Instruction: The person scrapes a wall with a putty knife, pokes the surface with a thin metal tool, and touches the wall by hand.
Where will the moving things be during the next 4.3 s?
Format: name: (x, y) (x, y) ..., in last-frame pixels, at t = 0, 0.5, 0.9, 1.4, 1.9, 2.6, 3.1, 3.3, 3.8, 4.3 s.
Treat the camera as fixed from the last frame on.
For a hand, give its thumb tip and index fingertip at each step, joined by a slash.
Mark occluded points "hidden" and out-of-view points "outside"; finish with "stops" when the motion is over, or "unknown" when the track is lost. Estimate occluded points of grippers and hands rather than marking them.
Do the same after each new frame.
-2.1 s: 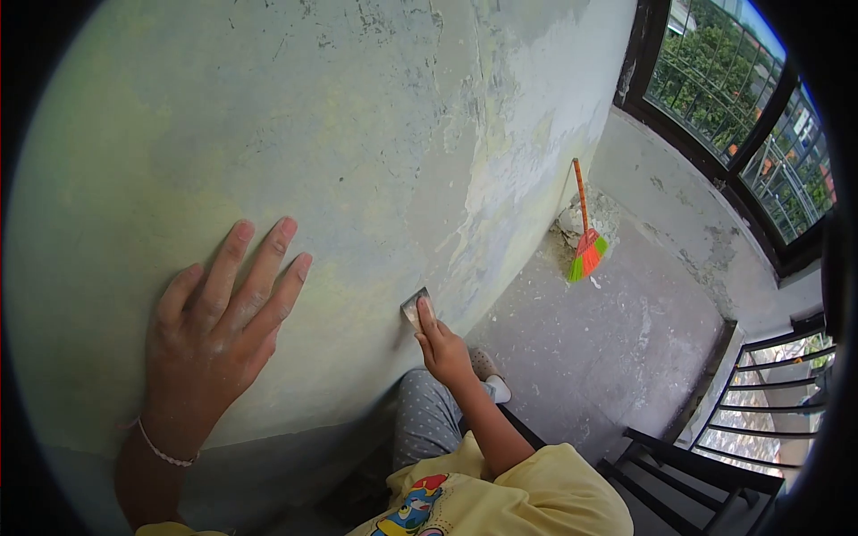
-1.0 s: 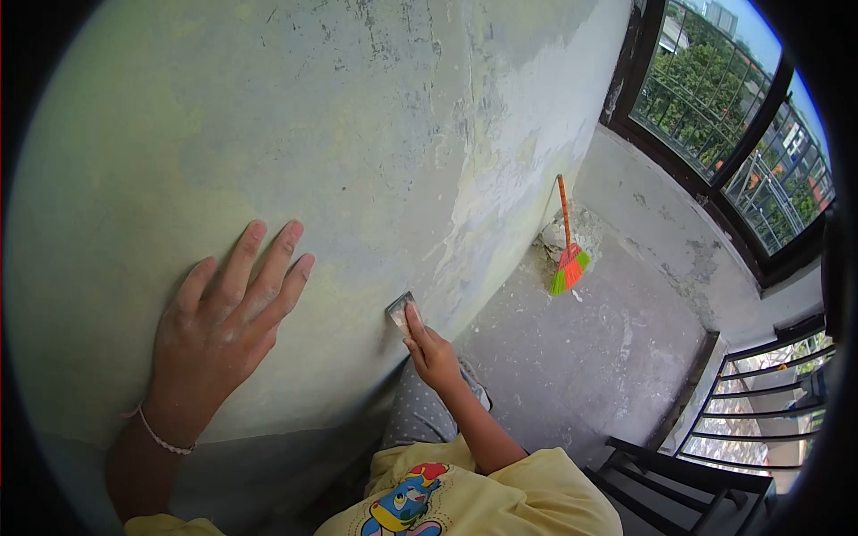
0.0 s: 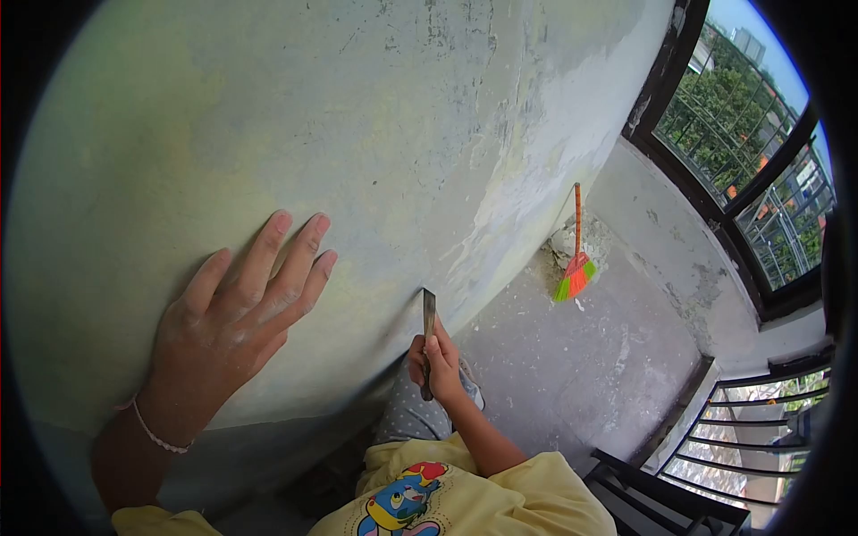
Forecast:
metal putty knife with dark handle: (429, 338) (417, 330) (414, 329) (419, 330) (412, 332) (430, 332) (414, 331) (420, 325) (428, 330) (416, 330)
left hand: (267, 291)/(320, 258) (268, 300)/(322, 264) (262, 296)/(315, 263) (265, 301)/(313, 268) (266, 301)/(315, 267) (269, 304)/(321, 266) (267, 305)/(320, 270) (265, 301)/(320, 266) (270, 310)/(316, 268) (276, 310)/(317, 268)
right hand: (432, 335)/(427, 307) (412, 338)/(423, 303) (407, 334)/(426, 299) (415, 335)/(428, 299) (400, 335)/(417, 300) (425, 333)/(442, 303) (404, 335)/(418, 305) (407, 330)/(421, 300) (424, 327)/(434, 300) (409, 331)/(425, 301)

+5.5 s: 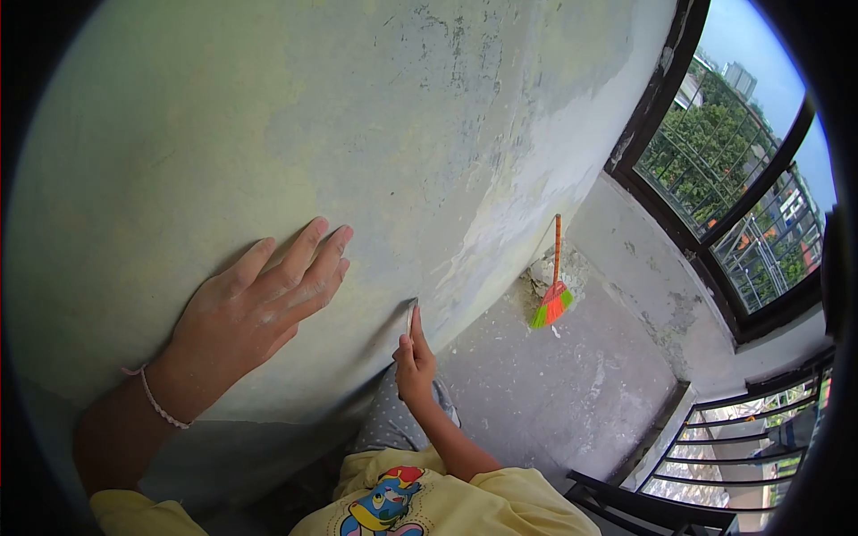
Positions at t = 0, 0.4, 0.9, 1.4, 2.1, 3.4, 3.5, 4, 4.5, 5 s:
metal putty knife with dark handle: (409, 332) (483, 281) (440, 375) (450, 350) (431, 391) (419, 327) (426, 325) (437, 347) (440, 327) (463, 342)
right hand: (403, 334)/(419, 308) (500, 265)/(503, 256) (421, 388)/(440, 354) (453, 382)/(465, 345) (491, 440)/(477, 412) (428, 358)/(433, 354) (439, 357)/(444, 356) (449, 395)/(457, 391) (458, 339)/(463, 342) (482, 356)/(487, 357)

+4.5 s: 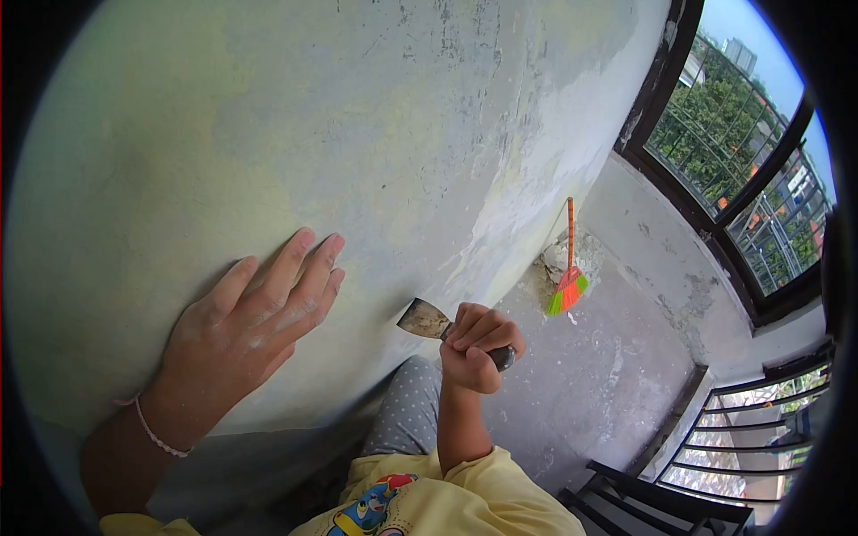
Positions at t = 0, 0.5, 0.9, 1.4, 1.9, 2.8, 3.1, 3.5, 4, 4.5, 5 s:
metal putty knife with dark handle: (449, 332) (474, 349) (468, 345) (442, 314) (466, 336) (425, 330) (417, 334) (451, 316) (429, 346) (440, 317) (436, 351)
left hand: (275, 307)/(328, 271) (276, 307)/(329, 271) (275, 309)/(326, 271) (278, 307)/(327, 268) (278, 304)/(330, 268) (297, 297)/(330, 270) (289, 303)/(332, 273) (285, 318)/(325, 281) (303, 313)/(337, 273) (315, 316)/(338, 271) (324, 316)/(343, 270)
right hand: (469, 346)/(475, 347) (496, 364)/(502, 364) (497, 379)/(503, 376) (457, 317)/(464, 316) (488, 366)/(496, 364) (403, 374)/(423, 386) (388, 380)/(407, 389) (415, 382)/(426, 389) (424, 401)/(428, 407) (400, 351)/(418, 349) (432, 399)/(441, 407)

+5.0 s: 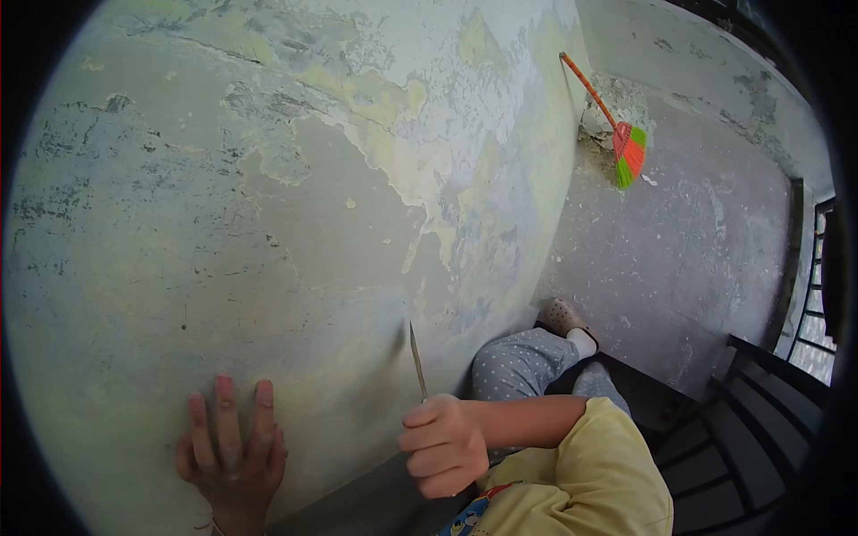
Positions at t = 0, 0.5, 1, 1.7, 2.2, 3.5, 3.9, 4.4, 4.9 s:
metal putty knife with dark handle: (425, 397) (432, 369) (427, 375) (418, 359) (434, 396) (445, 392) (482, 412) (405, 364) (456, 406)
left hand: (271, 430)/(256, 385) (269, 431)/(257, 389) (269, 448)/(261, 406) (271, 448)/(262, 408) (267, 449)/(263, 410) (260, 445)/(263, 410) (259, 442)/(262, 407) (259, 433)/(261, 410) (260, 431)/(261, 410)
right hand: (425, 467)/(454, 461) (425, 427)/(462, 429) (433, 425)/(465, 424) (441, 441)/(463, 441) (443, 452)/(461, 461) (450, 445)/(474, 438) (507, 488)/(519, 480) (396, 389)/(418, 385) (452, 445)/(480, 433)

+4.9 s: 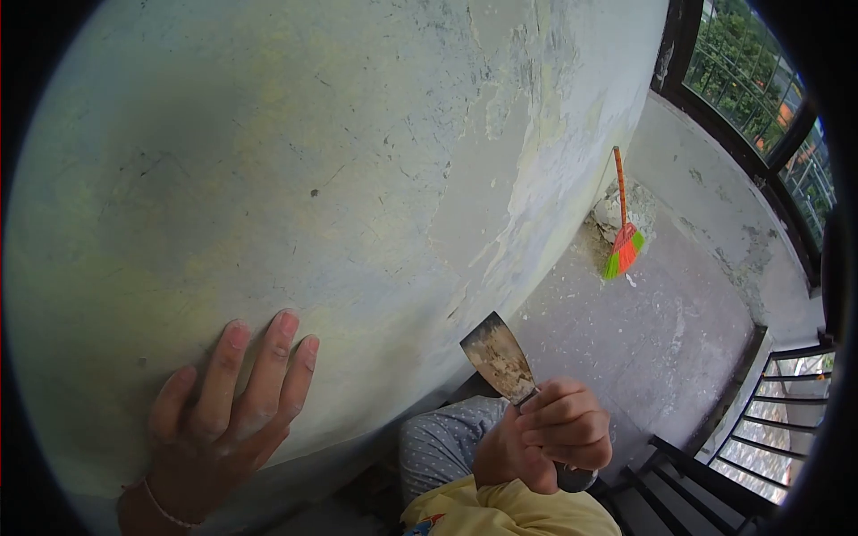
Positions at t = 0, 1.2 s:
metal putty knife with dark handle: (524, 397) (486, 340)
right hand: (521, 431)/(532, 427) (493, 356)/(507, 351)

